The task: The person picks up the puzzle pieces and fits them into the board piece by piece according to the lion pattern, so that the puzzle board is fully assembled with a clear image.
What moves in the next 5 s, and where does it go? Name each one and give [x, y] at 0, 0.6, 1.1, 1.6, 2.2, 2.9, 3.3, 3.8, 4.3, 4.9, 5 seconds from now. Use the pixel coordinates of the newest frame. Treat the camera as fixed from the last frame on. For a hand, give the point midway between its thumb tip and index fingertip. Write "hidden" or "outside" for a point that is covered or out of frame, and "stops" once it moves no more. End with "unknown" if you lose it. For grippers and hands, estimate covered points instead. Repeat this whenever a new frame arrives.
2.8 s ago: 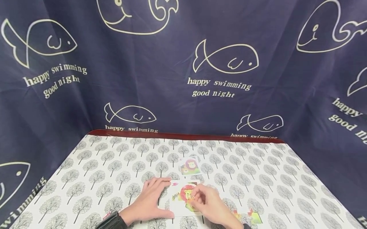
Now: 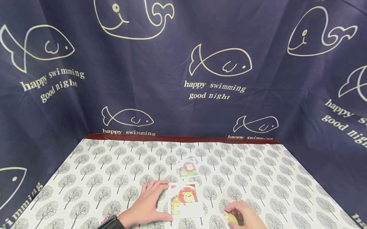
yellow-orange puzzle piece: [232, 218] [232, 217] [231, 216] [223, 203] [200, 200] [185, 206] [185, 207] stops
right hand: [231, 219] [232, 220] [231, 218] [223, 208] [201, 200] [186, 207] [185, 207] [185, 209] [187, 203] [212, 201] [216, 203]

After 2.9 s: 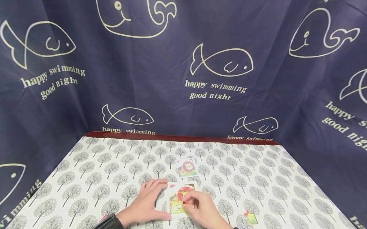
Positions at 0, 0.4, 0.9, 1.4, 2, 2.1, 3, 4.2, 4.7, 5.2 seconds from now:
green and red puzzle piece: [251, 218] [251, 218] [251, 218] [251, 218] [251, 218] [251, 218] [252, 216] [231, 206] [211, 202] [198, 204]
right hand: [185, 206] [184, 207] [184, 208] [186, 203] [211, 201] [215, 203] [250, 214] [233, 205] [215, 202] [200, 204]

